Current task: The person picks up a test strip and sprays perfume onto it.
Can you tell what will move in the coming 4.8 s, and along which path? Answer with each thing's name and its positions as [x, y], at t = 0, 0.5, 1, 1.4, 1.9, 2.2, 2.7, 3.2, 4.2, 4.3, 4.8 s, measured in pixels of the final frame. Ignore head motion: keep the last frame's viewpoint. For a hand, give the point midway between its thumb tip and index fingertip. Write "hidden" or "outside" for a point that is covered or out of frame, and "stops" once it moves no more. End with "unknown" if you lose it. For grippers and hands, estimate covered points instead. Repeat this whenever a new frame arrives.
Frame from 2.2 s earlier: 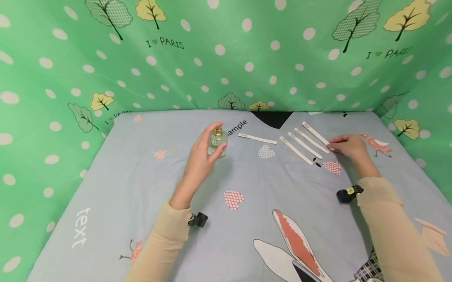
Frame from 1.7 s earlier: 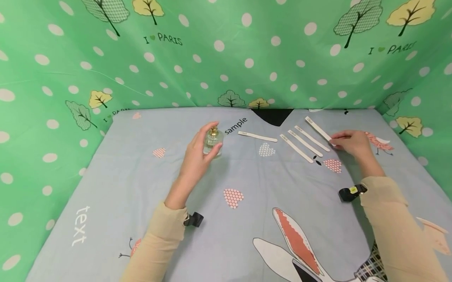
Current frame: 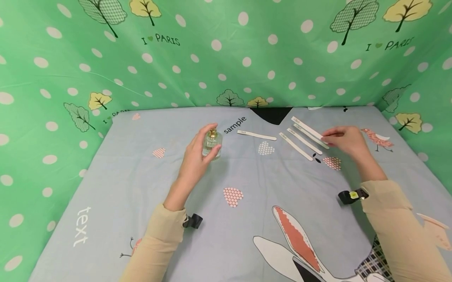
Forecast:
white paper test strip: [309, 129] [306, 130] [303, 131] [297, 136] [291, 136] [288, 136] [284, 136] [279, 136] [264, 133] [263, 134] [258, 134]
right hand: [322, 136] [319, 137] [316, 138] [314, 137] [308, 137] [304, 137] [301, 137] [295, 137] [281, 134] [280, 134] [274, 134]

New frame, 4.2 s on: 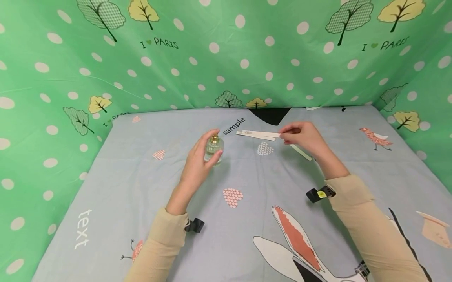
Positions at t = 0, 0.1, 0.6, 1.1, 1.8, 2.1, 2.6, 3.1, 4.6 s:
white paper test strip: [263, 134] [261, 134] [257, 135] [250, 135] [245, 135] [244, 135] [246, 135] [250, 135] [254, 141]
right hand: [279, 134] [278, 134] [272, 134] [266, 135] [261, 135] [261, 136] [262, 136] [265, 137] [266, 140]

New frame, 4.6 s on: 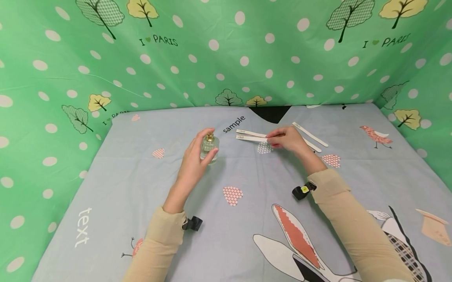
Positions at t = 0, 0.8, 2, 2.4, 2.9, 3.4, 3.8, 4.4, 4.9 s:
right hand: [266, 138] [272, 140] [302, 134] [313, 134] [324, 135] [327, 137] [329, 139] [324, 144] [325, 146]

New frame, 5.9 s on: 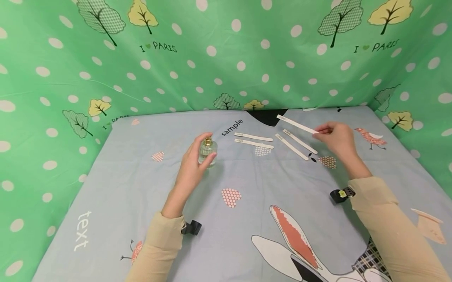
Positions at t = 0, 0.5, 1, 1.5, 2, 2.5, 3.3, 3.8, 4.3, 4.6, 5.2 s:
glass perfume bottle: [208, 150] [209, 149] [211, 150] [211, 151] [213, 152] [214, 151] [216, 152] [216, 153] [217, 153] [217, 154] [214, 151]
white paper test strip: [297, 125] [288, 125] [279, 128] [272, 129] [266, 130] [260, 132] [251, 135] [246, 138] stops
left hand: [210, 143] [212, 143] [213, 144] [214, 145] [215, 145] [217, 146] [218, 146] [219, 146] [220, 146] [220, 146] [216, 144]
right hand: [315, 133] [305, 133] [297, 133] [291, 135] [285, 135] [280, 137] [270, 139] [265, 142] stops

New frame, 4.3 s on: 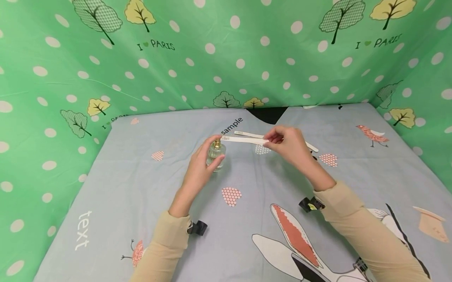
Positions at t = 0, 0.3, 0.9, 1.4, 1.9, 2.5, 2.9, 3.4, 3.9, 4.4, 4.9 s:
white paper test strip: [244, 139] [244, 140] [244, 141] [245, 140] [246, 141] [249, 142] [250, 143] [251, 144] [252, 146] stops
left hand: [220, 145] [220, 146] [216, 143] [213, 143] stops
right hand: [263, 142] [263, 143] [264, 142] [264, 142] [265, 143] [266, 144] [267, 145] [268, 146] [268, 148] [269, 150] [274, 148]

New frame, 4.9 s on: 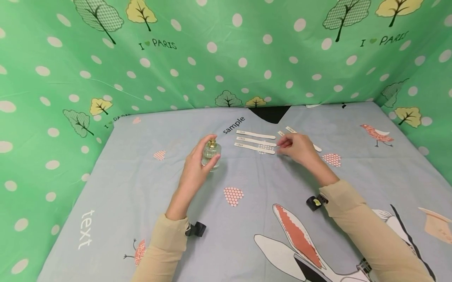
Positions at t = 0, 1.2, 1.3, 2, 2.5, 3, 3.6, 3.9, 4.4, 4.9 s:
white paper test strip: [293, 132] [293, 132] [293, 132] [293, 132] [293, 132] [293, 132] [307, 140] stops
right hand: [276, 148] [301, 141] [303, 140] [314, 139] [317, 141] [315, 144] [316, 146] stops

